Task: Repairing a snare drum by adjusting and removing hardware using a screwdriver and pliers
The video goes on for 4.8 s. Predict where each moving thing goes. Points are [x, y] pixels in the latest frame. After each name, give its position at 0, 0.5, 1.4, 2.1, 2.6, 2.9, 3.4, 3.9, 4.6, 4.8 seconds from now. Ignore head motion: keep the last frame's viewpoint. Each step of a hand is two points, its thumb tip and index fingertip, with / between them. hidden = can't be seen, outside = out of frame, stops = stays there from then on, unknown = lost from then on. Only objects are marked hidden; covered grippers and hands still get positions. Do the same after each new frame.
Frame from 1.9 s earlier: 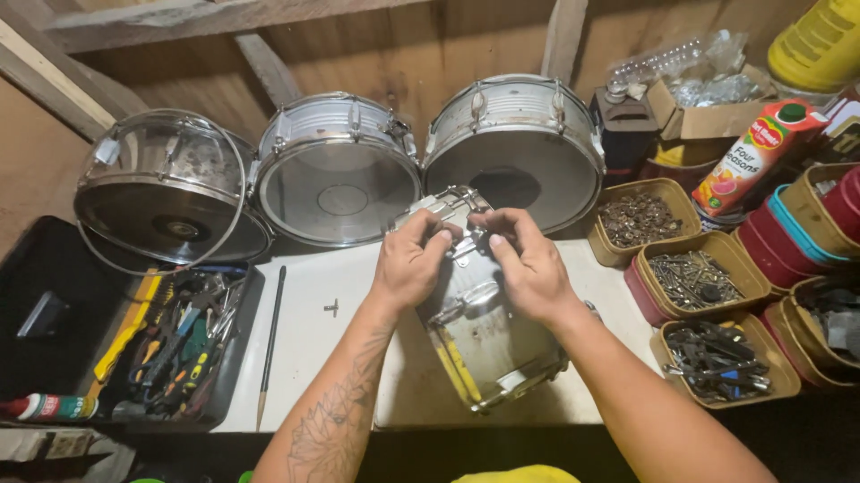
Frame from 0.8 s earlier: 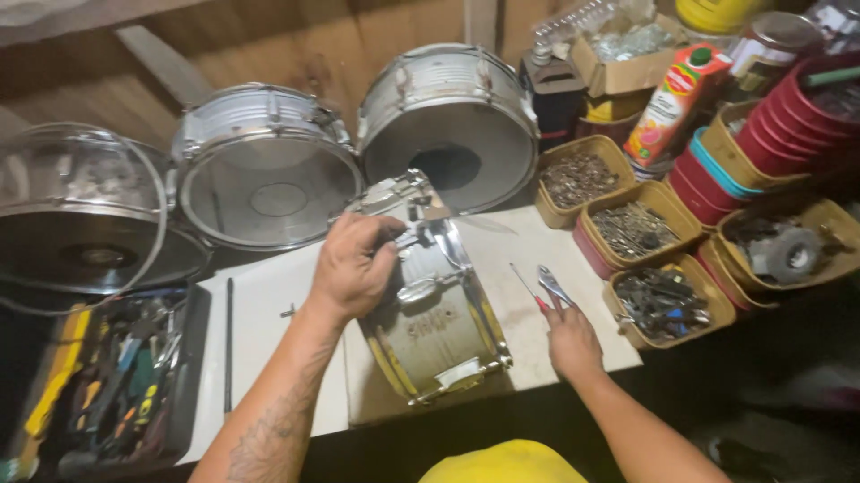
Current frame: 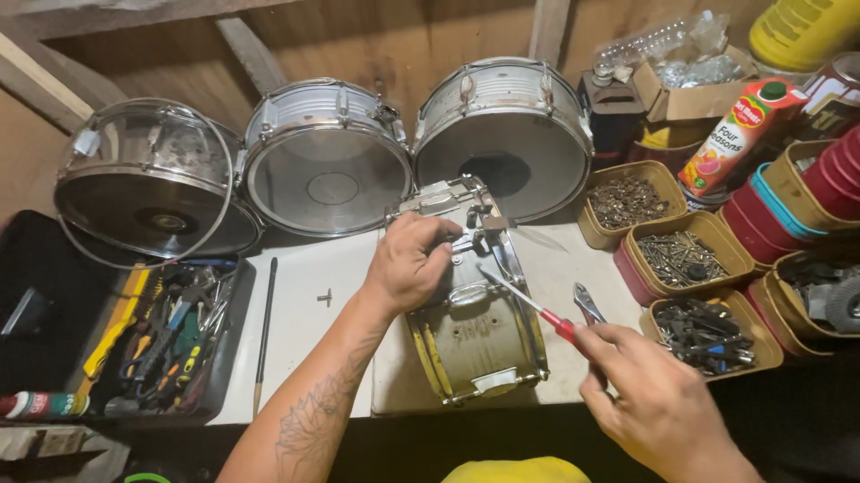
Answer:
red-handled screwdriver: [548, 317] [525, 299] [524, 296] [526, 296] [527, 295] [523, 296] [515, 294] [522, 299] stops
left hand: [446, 246]/[456, 234] [444, 242]/[456, 235] [440, 237]/[438, 240] [436, 238]/[430, 244] [437, 238]/[429, 246] [438, 239]/[429, 245] [436, 236]/[430, 244] [448, 222]/[446, 218] [451, 220]/[453, 228] [453, 223]/[454, 230]
right hand: [594, 367]/[576, 328] [563, 342]/[546, 307] [568, 339]/[550, 308] [568, 338]/[549, 306] [574, 347]/[553, 309] [562, 347]/[543, 308] [547, 334]/[537, 303] stops

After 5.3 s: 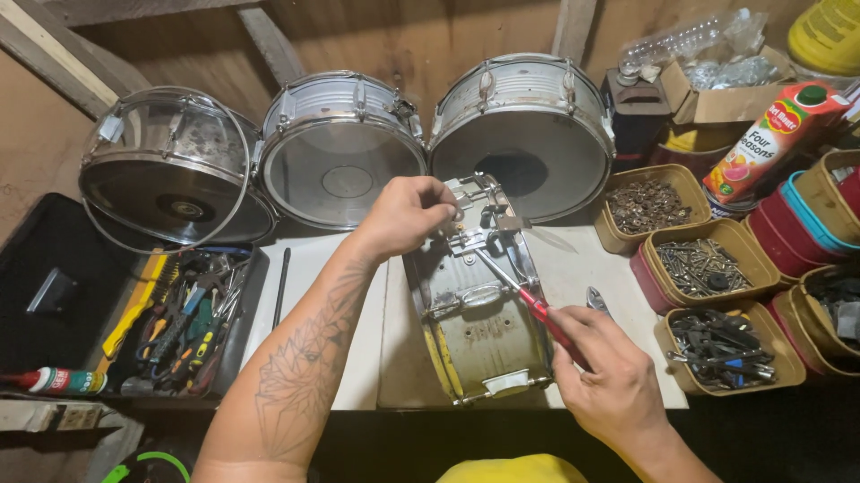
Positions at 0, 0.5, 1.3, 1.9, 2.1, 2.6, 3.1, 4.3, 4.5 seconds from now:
left hand: [449, 211]/[454, 212] [462, 223]/[476, 224] [467, 246]/[473, 235] [451, 246]/[469, 231] [467, 243]/[473, 231] [443, 238]/[453, 227] [453, 237]/[460, 227] [429, 249]/[430, 231] [448, 246]/[452, 224]

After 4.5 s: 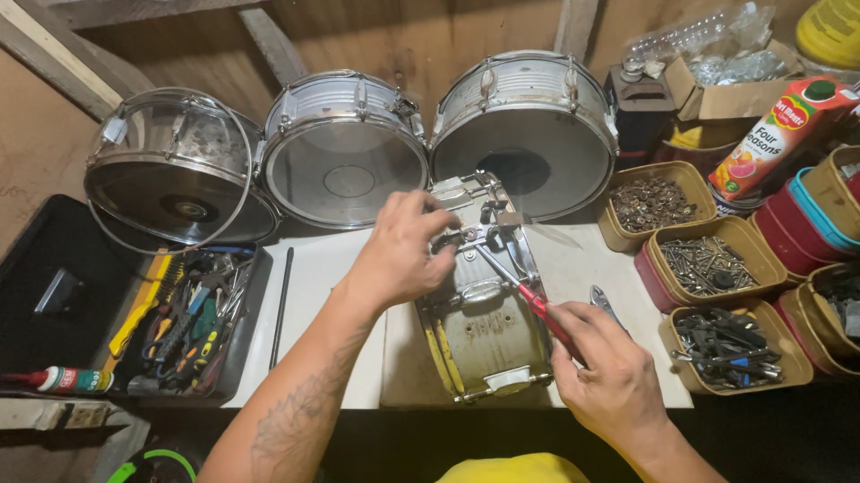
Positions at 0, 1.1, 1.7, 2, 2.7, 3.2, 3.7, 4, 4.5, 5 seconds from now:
left hand: [450, 246]/[454, 223] [438, 248]/[424, 238] [439, 243]/[429, 241] [441, 242]/[429, 239] [443, 242]/[424, 244] [440, 241]/[431, 236] [440, 240]/[431, 241] [441, 246]/[431, 235] [436, 240]/[431, 233] [502, 208]/[475, 199]

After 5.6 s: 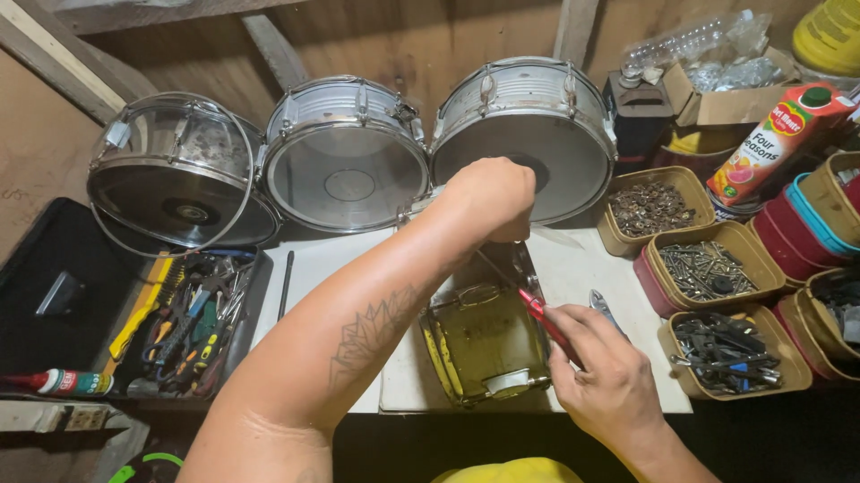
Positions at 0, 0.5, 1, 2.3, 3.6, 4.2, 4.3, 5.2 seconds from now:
left hand: [506, 219]/[507, 219] [465, 227]/[465, 211] [467, 241]/[467, 229] [441, 250]/[431, 239] [444, 243]/[436, 241] [446, 247]/[437, 235] [456, 245]/[454, 223] [434, 249]/[433, 244]

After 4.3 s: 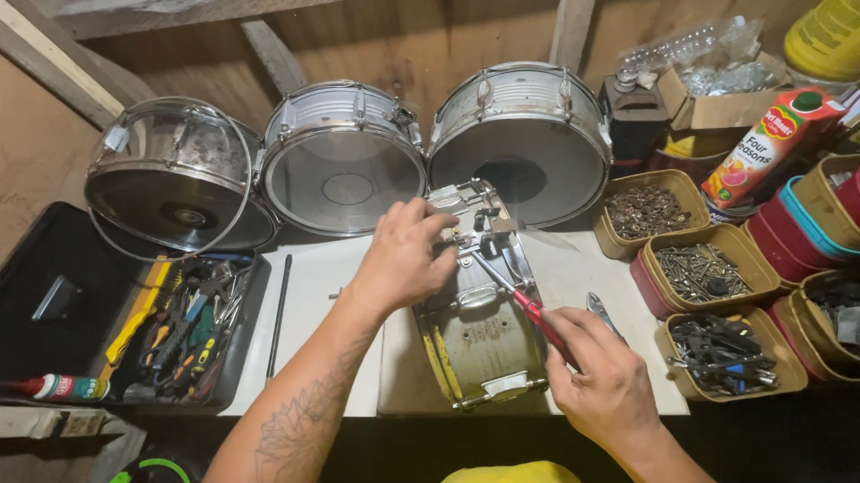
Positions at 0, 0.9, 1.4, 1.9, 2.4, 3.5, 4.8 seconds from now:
red-handled screwdriver: [527, 305] [527, 304] [526, 306] [528, 307] [530, 305] [532, 316] [538, 324]
worn silver snare drum: [477, 298] [478, 296] [477, 298] [478, 301] [479, 302] [479, 312] [484, 320]
left hand: [455, 247]/[452, 225] [432, 252]/[431, 246] [432, 257]/[428, 243] [523, 242]/[501, 218] [520, 226]/[520, 217] [524, 214]/[524, 217] [532, 220]/[543, 221]

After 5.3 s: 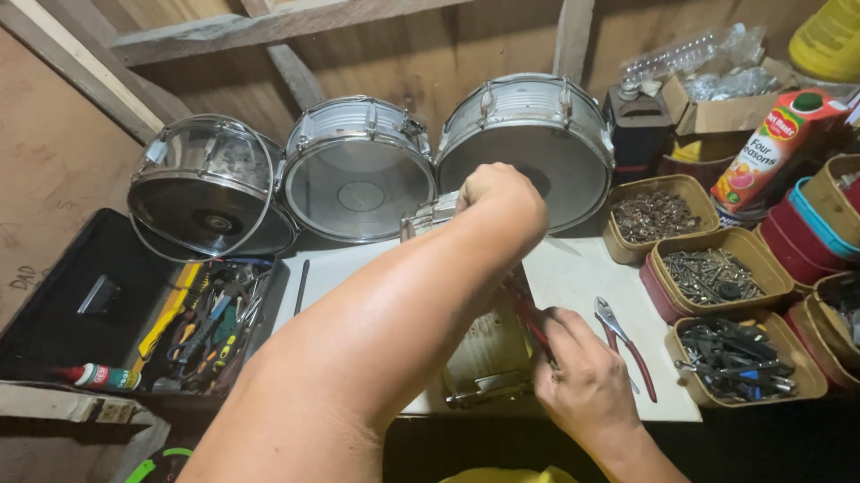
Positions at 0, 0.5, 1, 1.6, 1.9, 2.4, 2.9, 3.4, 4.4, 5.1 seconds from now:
red-handled screwdriver: [529, 319] [527, 318] [525, 312] [514, 301] [513, 300] [511, 298] [520, 291] [514, 287] [509, 291] [506, 289]
worn silver snare drum: [478, 317] [478, 313] [473, 308] [465, 300] [462, 299] [462, 301] [476, 298] [470, 293] [474, 286] [466, 287]
left hand: [519, 233]/[509, 210] [528, 219]/[520, 220] [528, 218]/[533, 223] [511, 215]/[517, 223] [535, 212]/[516, 220] [502, 222]/[515, 212] [499, 225]/[507, 223] [487, 211]/[492, 207] [498, 205]/[474, 198] [462, 202]/[445, 203]
right hand: [553, 358]/[544, 319] [550, 353]/[543, 318] [547, 346]/[539, 316] [543, 343]/[532, 309] [539, 340]/[530, 307] [536, 346]/[531, 309] [556, 344]/[537, 317] [536, 335]/[529, 297] [525, 338]/[522, 302] [530, 341]/[523, 301]

